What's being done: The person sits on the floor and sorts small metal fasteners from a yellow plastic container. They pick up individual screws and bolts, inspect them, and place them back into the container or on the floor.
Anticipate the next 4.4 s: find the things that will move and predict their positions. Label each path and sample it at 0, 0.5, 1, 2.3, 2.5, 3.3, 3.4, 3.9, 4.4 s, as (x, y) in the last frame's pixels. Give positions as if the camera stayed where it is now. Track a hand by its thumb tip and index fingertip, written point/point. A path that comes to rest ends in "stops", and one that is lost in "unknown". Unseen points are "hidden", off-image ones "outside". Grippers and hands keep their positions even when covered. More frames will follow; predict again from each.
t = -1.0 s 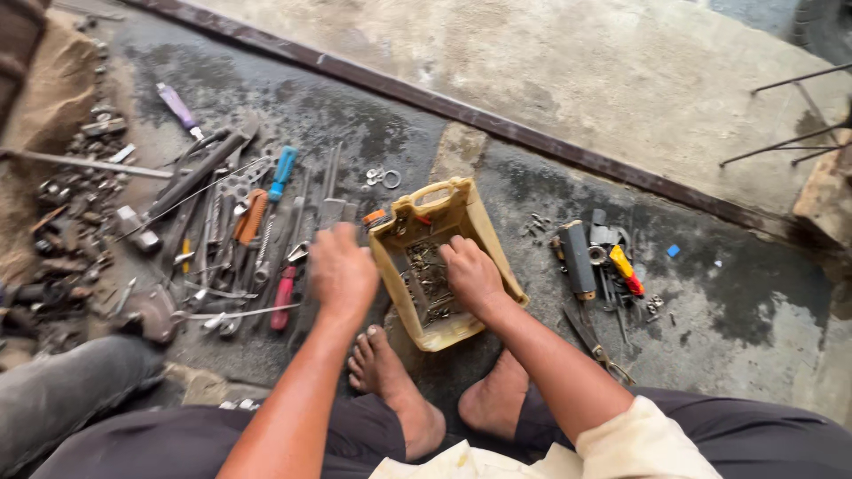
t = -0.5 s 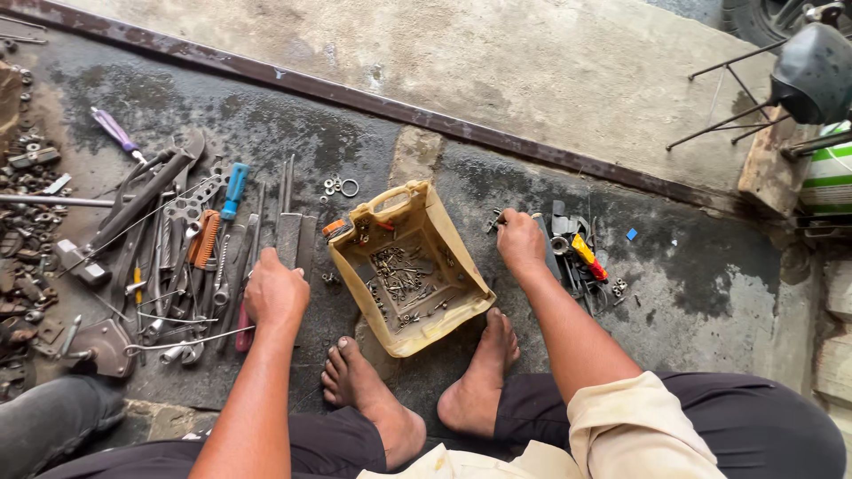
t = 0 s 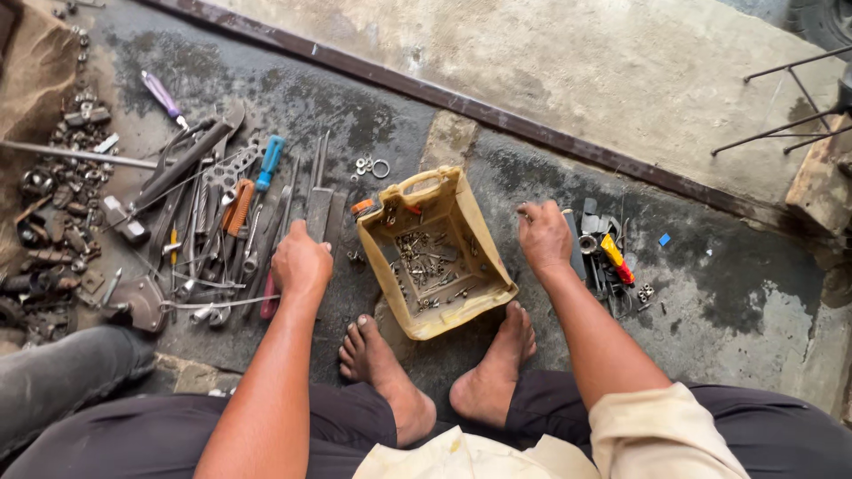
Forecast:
dark metal bolt: hidden hidden hidden hidden hidden hidden hidden (431, 240) (483, 310)
left hand: (325, 243)/(303, 232) (327, 243)/(303, 231) (328, 246)/(304, 232) (329, 245)/(306, 231) (330, 245)/(305, 229) (333, 244)/(308, 230) (332, 245)/(307, 230) (373, 221)/(359, 208) (480, 327)/(478, 312)
right hand: (520, 217)/(520, 211) (456, 278)/(450, 273) (440, 276)/(442, 267) (427, 263)/(426, 240) (421, 255)/(415, 236) (421, 227)/(426, 214) (422, 227)/(428, 219) (448, 234)/(441, 226) (504, 314)/(488, 292)

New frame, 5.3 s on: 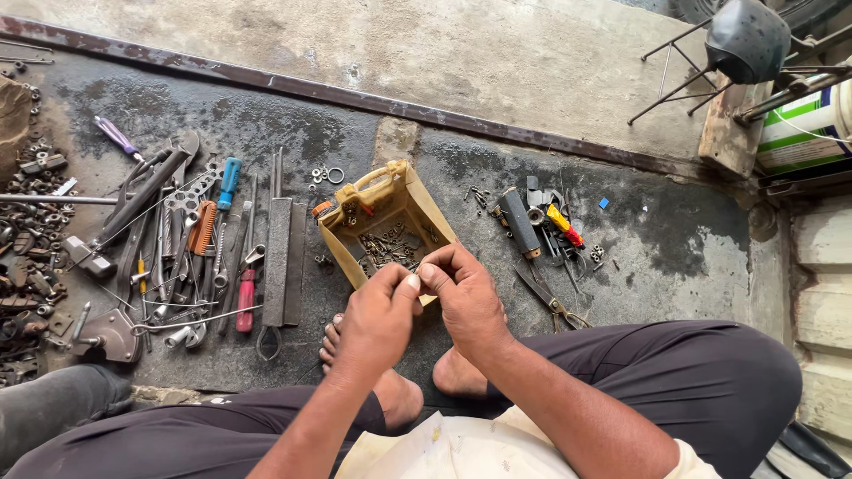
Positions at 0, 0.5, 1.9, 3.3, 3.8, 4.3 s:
dark metal bolt: (415, 270) hidden (401, 288) hidden hidden hidden
thin silver screw: hidden (396, 267) hidden (397, 259) (403, 259) (407, 241)
left hand: (411, 281)/(410, 294) (390, 267)/(384, 275) (396, 288)/(403, 296) (387, 259)/(396, 278) (398, 261)/(393, 265) (402, 246)/(400, 245)
right hand: (424, 267)/(422, 268) (483, 220)/(477, 226) (405, 291)/(397, 280) (480, 206)/(480, 214) (504, 170)/(506, 167) (466, 172)/(476, 188)

